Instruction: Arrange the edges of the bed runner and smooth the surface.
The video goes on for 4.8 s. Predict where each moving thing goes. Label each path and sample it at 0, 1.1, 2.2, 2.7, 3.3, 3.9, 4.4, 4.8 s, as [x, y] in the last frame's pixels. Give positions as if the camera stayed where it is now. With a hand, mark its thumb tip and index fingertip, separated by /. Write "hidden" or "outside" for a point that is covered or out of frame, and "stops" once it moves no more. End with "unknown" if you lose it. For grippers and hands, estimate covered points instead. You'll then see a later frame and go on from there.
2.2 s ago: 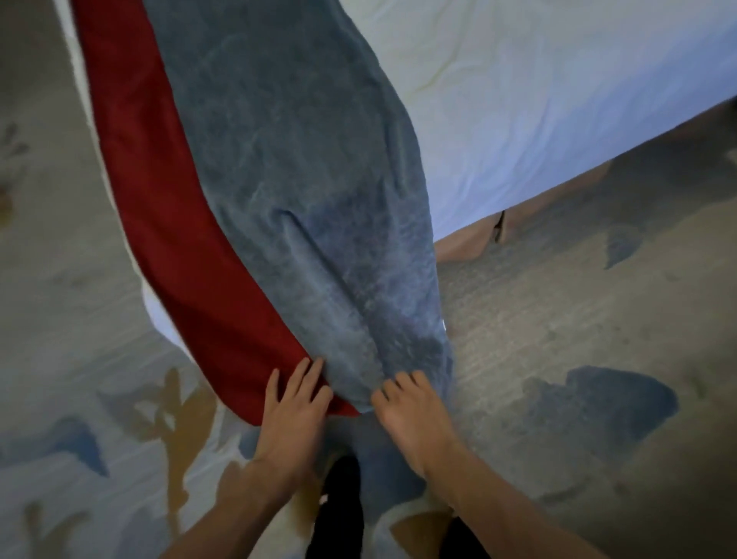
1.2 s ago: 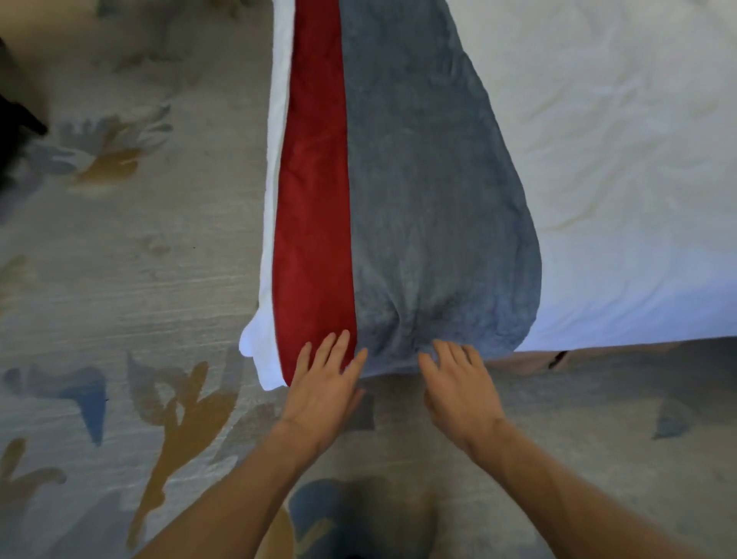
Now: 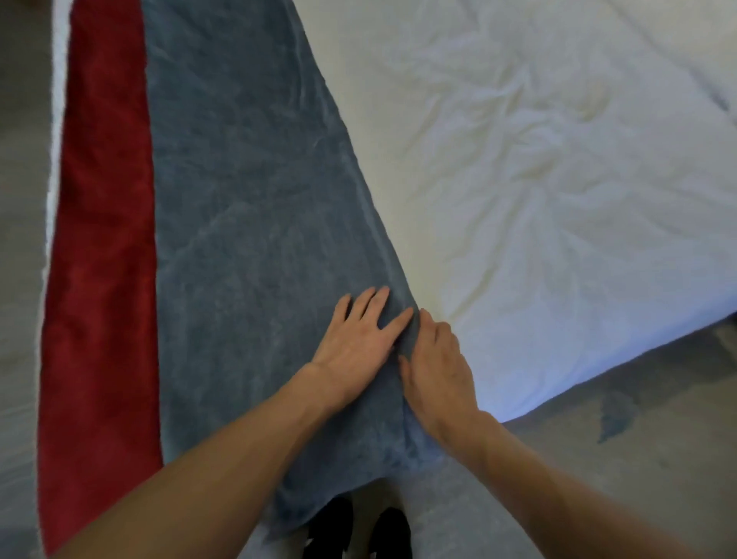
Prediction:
blue-gray and red bed runner: [219, 231] [238, 220] [277, 265] [252, 268] [244, 240] [240, 235] [242, 231] [254, 224]
left hand: [391, 334]/[408, 296] [429, 321]/[431, 269] [94, 451]/[106, 421] [126, 460]/[121, 408] [326, 357]/[323, 310] [380, 301]/[366, 260] [377, 301]/[365, 261] [329, 284]/[316, 248]
right hand: [403, 344]/[425, 304] [456, 326]/[460, 308] [111, 489]/[130, 480] [162, 459]/[167, 441] [419, 292]/[431, 279] [415, 249]/[421, 262] [410, 225]/[414, 221] [404, 218]/[412, 232]

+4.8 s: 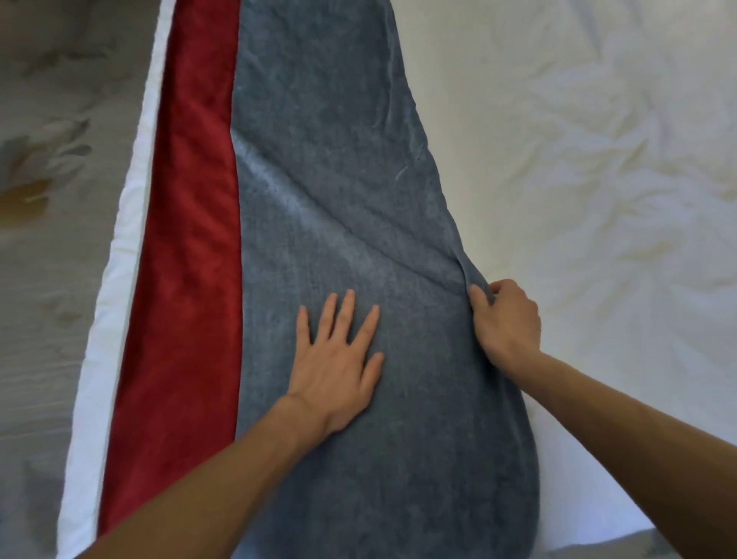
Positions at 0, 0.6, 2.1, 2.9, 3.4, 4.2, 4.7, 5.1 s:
blue-gray and red bed runner: [311, 254] [304, 257] [263, 257] [284, 200] [305, 221] [348, 187] [358, 177] [369, 189]
left hand: [381, 350]/[372, 302] [332, 343]/[326, 298] [260, 437]/[305, 394] [127, 328]/[158, 317] [116, 309]/[115, 314] [155, 173]/[151, 171] [146, 157]/[142, 158] [149, 141]/[154, 142]
right hand: [477, 283]/[484, 300] [453, 297]/[487, 273] [170, 447]/[228, 444] [129, 365]/[136, 365] [92, 396]/[79, 376] [132, 238]/[134, 215] [125, 208]/[128, 193] [133, 176]/[132, 170]

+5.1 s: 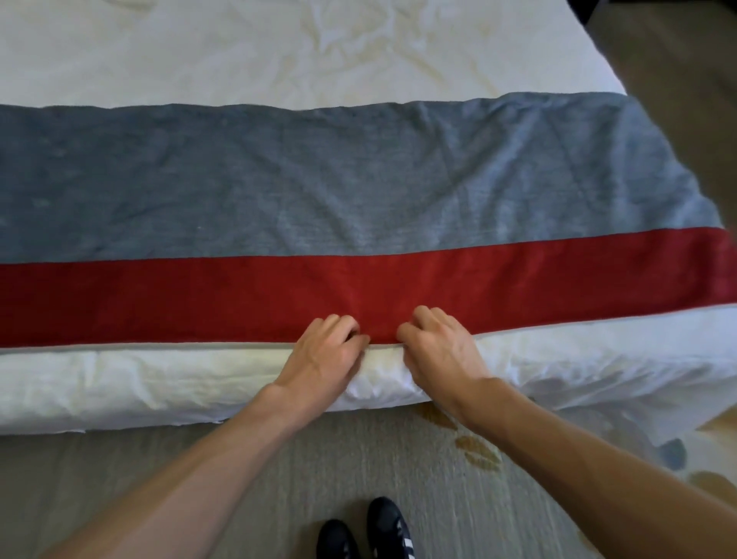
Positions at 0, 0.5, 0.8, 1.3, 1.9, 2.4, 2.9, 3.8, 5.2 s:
blue-gray and red bed runner: [334, 219] [284, 215] [255, 212] [172, 228] [172, 228] [172, 228] [172, 228] [51, 222] outside
left hand: [354, 356]/[363, 341] [213, 339]/[210, 339] [125, 347]/[140, 342] [124, 376]/[140, 321] [39, 370]/[55, 316] outside outside outside outside
right hand: [422, 353]/[417, 352] [276, 342]/[265, 337] [240, 348]/[218, 343] [156, 381]/[168, 330] [81, 387]/[104, 329] outside outside outside outside

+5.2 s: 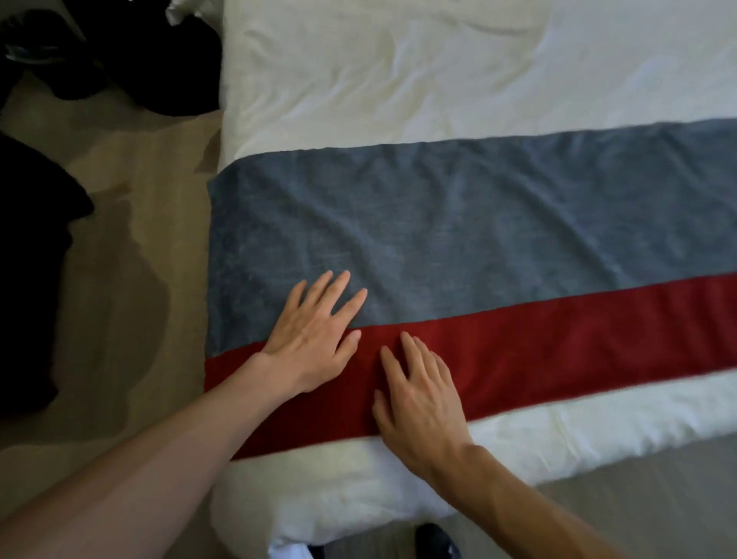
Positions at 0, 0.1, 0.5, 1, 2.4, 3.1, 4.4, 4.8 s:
blue-gray and red bed runner: [484, 271] [484, 271] [484, 271] [484, 271] [417, 244] [409, 235] [384, 246] [409, 261]
left hand: [359, 329]/[361, 284] [359, 332]/[368, 289] [362, 334]/[382, 298] [341, 338]/[373, 301] [297, 168]/[318, 170] [263, 174]/[296, 174] [263, 166]/[285, 149] [308, 163]/[324, 161]
right hand: [384, 396]/[394, 353] [377, 393]/[394, 351] [350, 369]/[385, 338] [323, 395]/[372, 375] [281, 420]/[315, 410] [252, 421]/[282, 416] [256, 428]/[275, 444] [334, 432]/[353, 429]

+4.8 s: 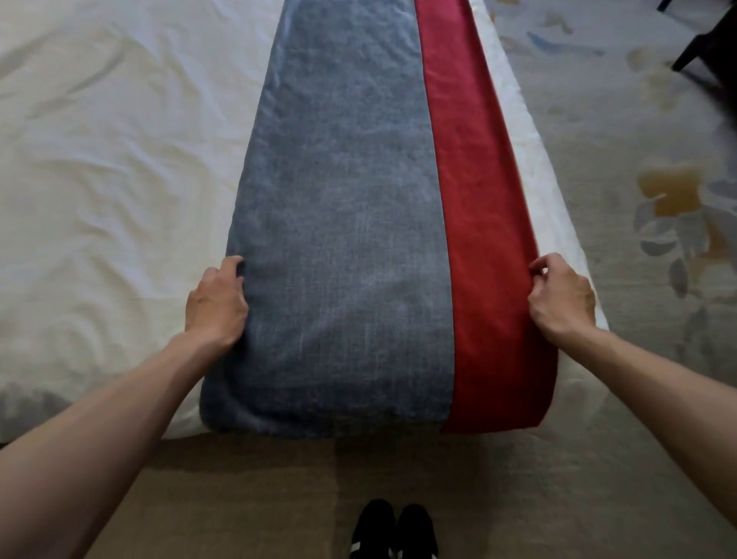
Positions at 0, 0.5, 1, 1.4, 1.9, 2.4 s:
left hand: [238, 273]/[237, 259] [232, 300]/[239, 299] [234, 337]/[236, 336] [311, 330]/[292, 284] [304, 326]/[282, 282] [331, 314]/[312, 269]
right hand: [541, 273]/[534, 263] [548, 297]/[537, 290] [562, 335]/[550, 328] [468, 323]/[484, 283] [492, 311]/[516, 275] [459, 322]/[487, 277]

